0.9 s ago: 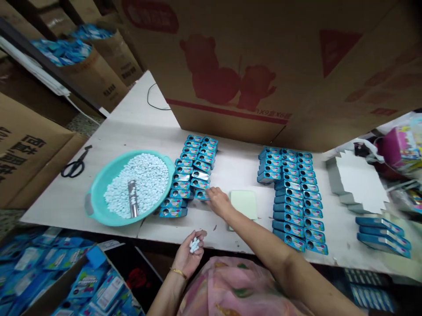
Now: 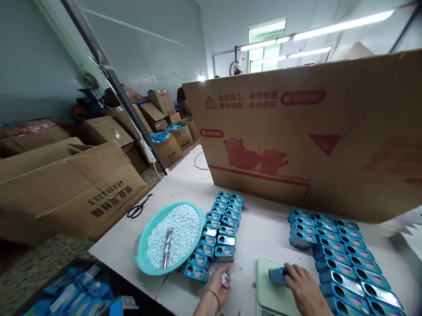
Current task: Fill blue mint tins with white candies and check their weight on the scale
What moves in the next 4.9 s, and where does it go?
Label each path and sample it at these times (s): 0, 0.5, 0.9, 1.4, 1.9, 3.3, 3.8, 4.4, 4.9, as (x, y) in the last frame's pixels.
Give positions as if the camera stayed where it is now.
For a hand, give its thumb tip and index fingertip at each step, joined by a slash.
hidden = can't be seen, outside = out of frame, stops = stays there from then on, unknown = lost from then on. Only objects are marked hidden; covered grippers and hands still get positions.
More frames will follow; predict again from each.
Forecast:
blue mint tin: (281, 276) (278, 293) (278, 293) (275, 295) (277, 291) (282, 290) (272, 287) (267, 301) (278, 282)
handful of white candies: (225, 278) (232, 299) outside (243, 315) outside hidden (241, 304) (250, 300) (238, 308)

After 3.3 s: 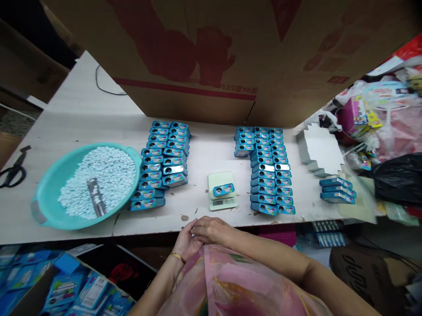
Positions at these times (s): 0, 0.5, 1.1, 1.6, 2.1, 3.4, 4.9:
blue mint tin: (224, 190) (215, 191) (210, 201) (221, 186) stops
handful of white candies: hidden (191, 209) (198, 205) (189, 213) (188, 224) (208, 207) (202, 231)
left hand: (199, 220)/(204, 219) (191, 202)/(194, 199) (195, 196)/(200, 195) (188, 205)/(190, 203) (188, 218)/(190, 211) (210, 205)/(211, 197) (201, 231)/(206, 221)
right hand: (198, 235)/(194, 232) (223, 196)/(219, 186) (216, 206)/(208, 196) (226, 190)/(225, 182) (239, 199)/(234, 194) (214, 203)/(210, 203) (217, 224)/(210, 223)

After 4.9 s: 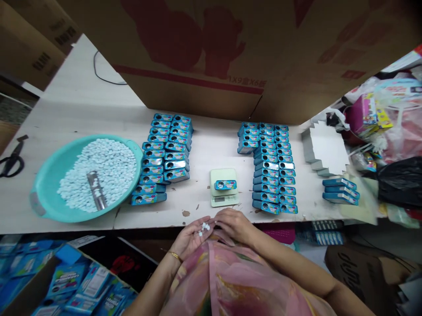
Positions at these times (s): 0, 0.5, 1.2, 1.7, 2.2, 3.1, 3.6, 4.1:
blue mint tin: (226, 184) (226, 184) (226, 184) (228, 185) (224, 186) (219, 191) (225, 184) (225, 184)
handful of white candies: (204, 228) (199, 224) (189, 228) (193, 225) (198, 213) (199, 198) (196, 218) (200, 235)
left hand: (203, 228)/(208, 218) (200, 223)/(201, 215) (189, 222)/(191, 214) (193, 218)/(197, 213) (197, 206)/(201, 202) (196, 193)/(200, 190) (197, 212)/(199, 207) (204, 226)/(205, 222)
right hand: (220, 223)/(213, 220) (243, 187)/(242, 178) (236, 194)/(239, 181) (231, 194)/(233, 179) (230, 192)/(228, 182) (228, 194)/(224, 185) (225, 203)/(222, 191) unknown

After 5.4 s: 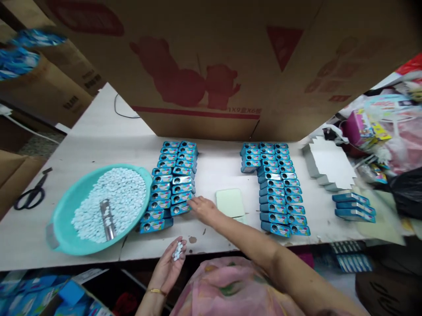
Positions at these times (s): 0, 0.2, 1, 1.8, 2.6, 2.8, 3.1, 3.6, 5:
blue mint tin: (251, 165) (251, 165) (253, 166) (235, 210) (235, 210) (234, 210) (219, 217) (224, 215) (235, 207)
handful of white candies: (177, 251) (179, 244) (197, 249) (205, 267) (208, 259) (204, 241) (204, 226) (210, 217) (199, 243)
left hand: (179, 245)/(181, 238) (181, 237)/(182, 232) (198, 240)/(199, 236) (208, 258)/(210, 247) (208, 251)/(213, 243) (203, 232)/(207, 229) (202, 216)/(206, 214) (208, 208)/(211, 207) (198, 234)/(202, 230)
right hand: (195, 206)/(192, 200) (240, 174)/(238, 170) (254, 169)/(252, 170) (212, 261)/(210, 260) (227, 244)/(224, 237) (242, 215)/(242, 201) (230, 219)/(221, 207) (231, 218)/(221, 208) (264, 204)/(263, 196)

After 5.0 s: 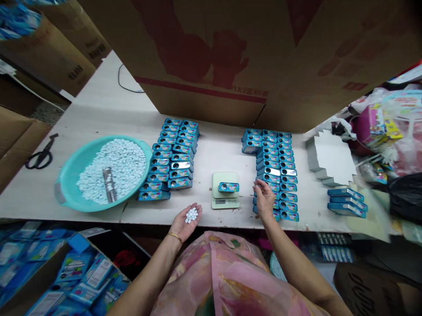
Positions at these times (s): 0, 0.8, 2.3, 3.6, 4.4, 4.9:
blue mint tin: (229, 187) (227, 188) (226, 188) (218, 192) (214, 195) (175, 193)
handful of white candies: (191, 215) (198, 207) (189, 214) (193, 209) (194, 204) (165, 224)
left hand: (191, 207)/(195, 204) (197, 200)/(201, 197) (187, 207)/(191, 204) (192, 200)/(196, 199) (194, 194)/(197, 194) (166, 216)/(167, 214)
right hand: (257, 186)/(258, 180) (232, 193)/(229, 183) (253, 188)/(253, 182) (222, 197)/(218, 186) (216, 200)/(211, 189) (179, 199)/(173, 190)

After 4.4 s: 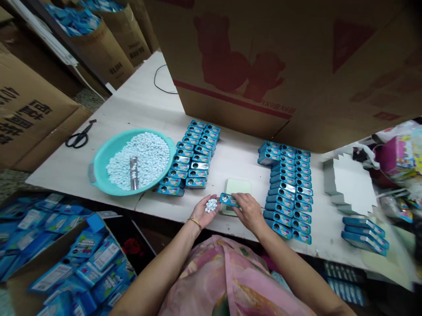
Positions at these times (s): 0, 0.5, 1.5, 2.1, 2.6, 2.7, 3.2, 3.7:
blue mint tin: (230, 200) (192, 191) stops
blue mint tin: (268, 156) (268, 156) (239, 195) stops
handful of white candies: (211, 205) (180, 220) (200, 220) (203, 229) (206, 230) (206, 229) (207, 220) (193, 225)
left hand: (211, 196)/(214, 196) (181, 212)/(183, 211) (202, 211)/(204, 210) (206, 218)/(211, 213) (211, 220)/(214, 219) (211, 219)/(215, 217) (209, 214)/(212, 210) (193, 218)/(196, 213)
right hand: (234, 206)/(230, 194) (197, 198)/(193, 189) (243, 198)/(240, 197) (213, 229)/(207, 221) (214, 230)/(210, 228) (215, 232)/(210, 229) (253, 202)/(254, 188) (248, 199)/(247, 185)

